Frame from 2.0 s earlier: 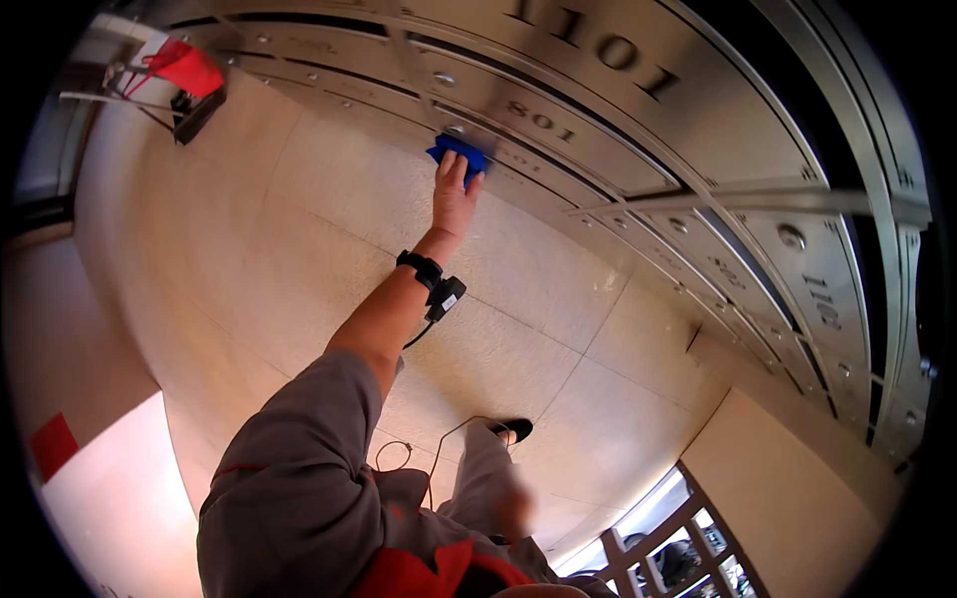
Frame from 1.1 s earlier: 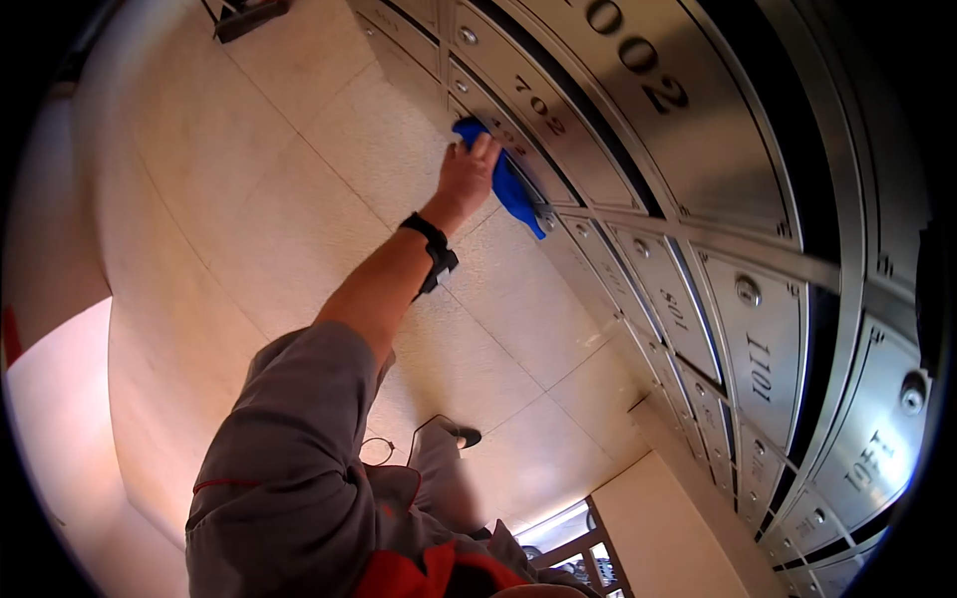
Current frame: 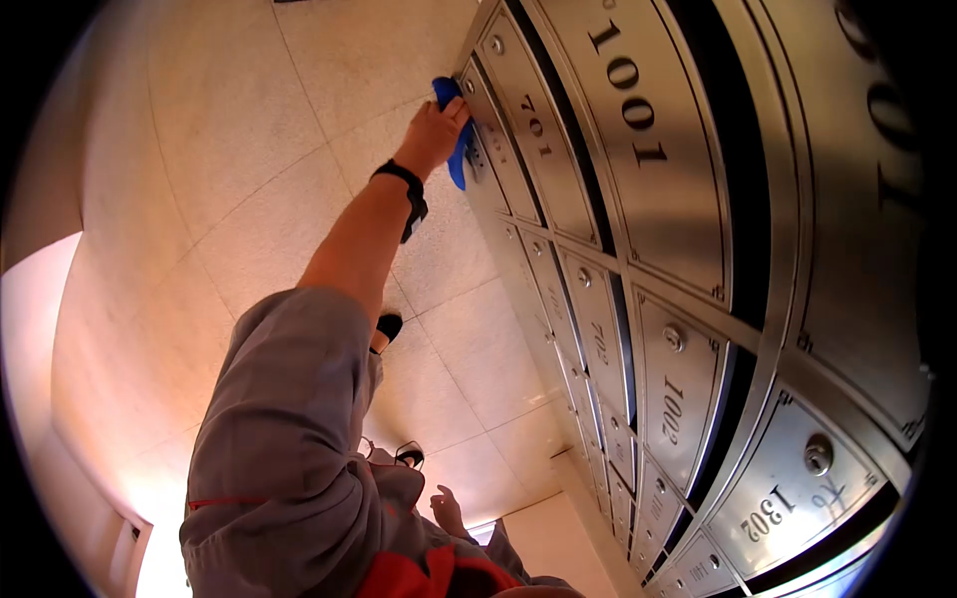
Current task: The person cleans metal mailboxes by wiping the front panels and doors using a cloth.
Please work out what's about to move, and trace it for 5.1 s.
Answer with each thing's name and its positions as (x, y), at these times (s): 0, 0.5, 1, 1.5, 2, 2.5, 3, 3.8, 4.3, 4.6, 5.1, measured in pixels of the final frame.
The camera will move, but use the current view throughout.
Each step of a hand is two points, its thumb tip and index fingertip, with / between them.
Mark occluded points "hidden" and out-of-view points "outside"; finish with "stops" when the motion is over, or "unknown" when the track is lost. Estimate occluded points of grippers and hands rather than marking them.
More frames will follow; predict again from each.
blue cloth: (455, 127) (409, 169) (325, 340) hidden hidden hidden hidden (268, 430) (246, 484) (228, 442) outside
left hand: (451, 133)/(467, 114) (402, 185)/(399, 173) (315, 348)/(312, 319) unknown
right hand: (432, 497)/(438, 487) (444, 512)/(448, 495) (493, 483)/(506, 465) (539, 545)/(559, 524) (563, 571)/(581, 553) (552, 561)/(565, 545) (557, 564)/(568, 548) (529, 566)/(533, 554) (515, 571)/(515, 562) (518, 564)/(517, 555) (549, 588)/(543, 581)

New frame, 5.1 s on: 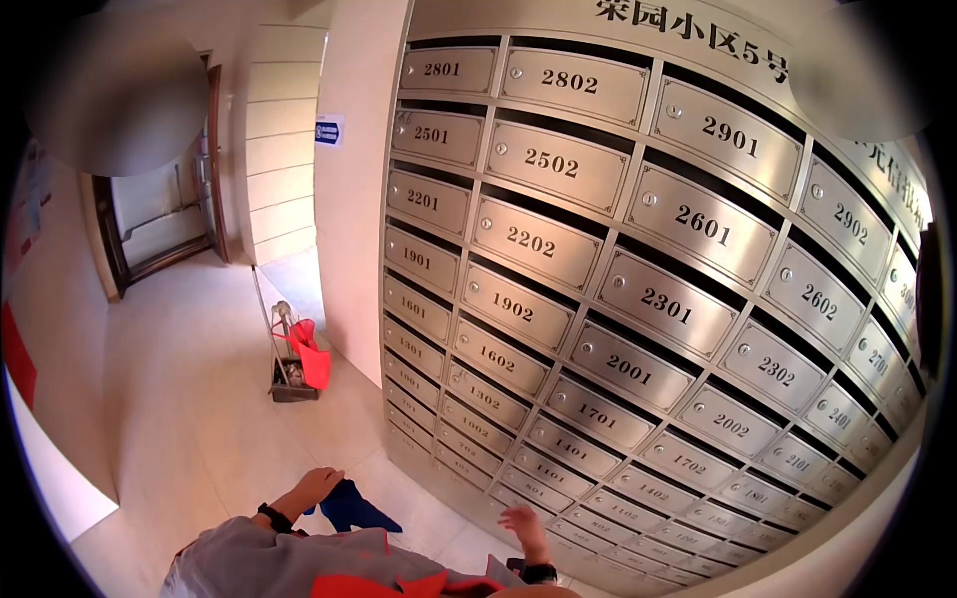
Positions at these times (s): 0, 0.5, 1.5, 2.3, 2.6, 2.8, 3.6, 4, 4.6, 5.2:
blue cloth: (353, 510) (280, 458) (250, 389) (231, 342) (228, 352) (223, 355) (222, 394) (227, 415) (225, 435) (198, 411)
left hand: (340, 474)/(337, 479) (290, 441)/(295, 437) (258, 369)/(257, 370) (244, 320)/(242, 321) (245, 334)/(245, 333) (240, 337)/(241, 337) (242, 385)/(244, 385) (247, 409)/(252, 408) (245, 416)/(243, 415) (214, 391)/(214, 388)
right hand: (511, 515)/(507, 516) (339, 456)/(341, 458) (260, 369)/(262, 376) (242, 322)/(244, 332) (242, 333)/(245, 343) (240, 337)/(244, 349) (242, 387)/(246, 395) (245, 411)/(251, 416) (244, 418)/(248, 423) (216, 393)/(222, 398)

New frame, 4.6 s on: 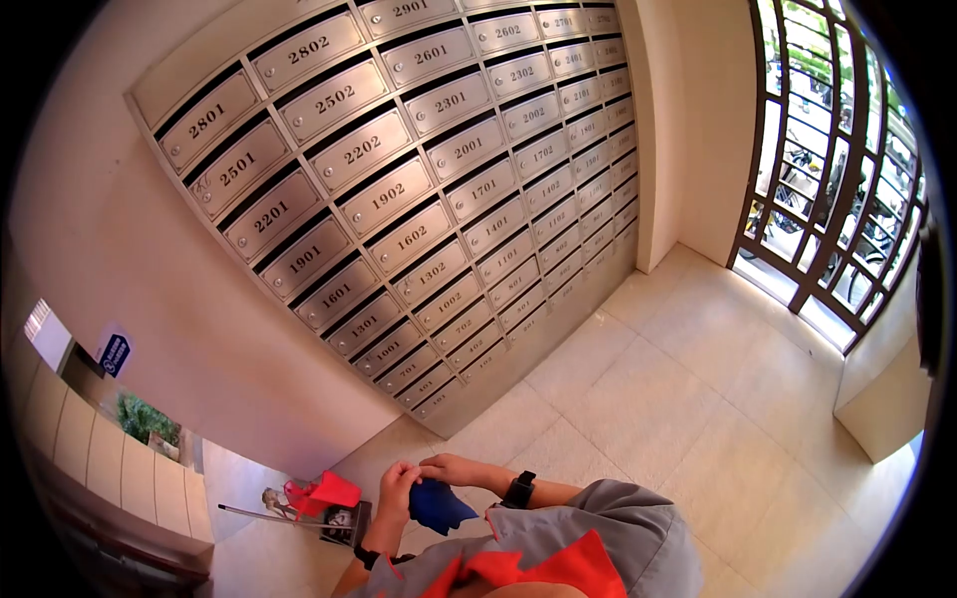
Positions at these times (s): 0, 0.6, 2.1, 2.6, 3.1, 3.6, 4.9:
blue cloth: (438, 505) (406, 547) (324, 581) (294, 535) (270, 514) (257, 523) (306, 533)
left hand: (416, 470)/(414, 473) (381, 512)/(377, 513) (304, 554)/(304, 556) (272, 511)/(275, 511) (247, 495)/(251, 498) (242, 507)/(248, 513) (296, 527)/(298, 517)
right hand: (418, 471)/(422, 476) (384, 511)/(388, 514) (308, 553)/(318, 557) (324, 470)/(324, 472) (288, 505)/(285, 499) (259, 511)/(266, 514) (319, 525)/(318, 522)

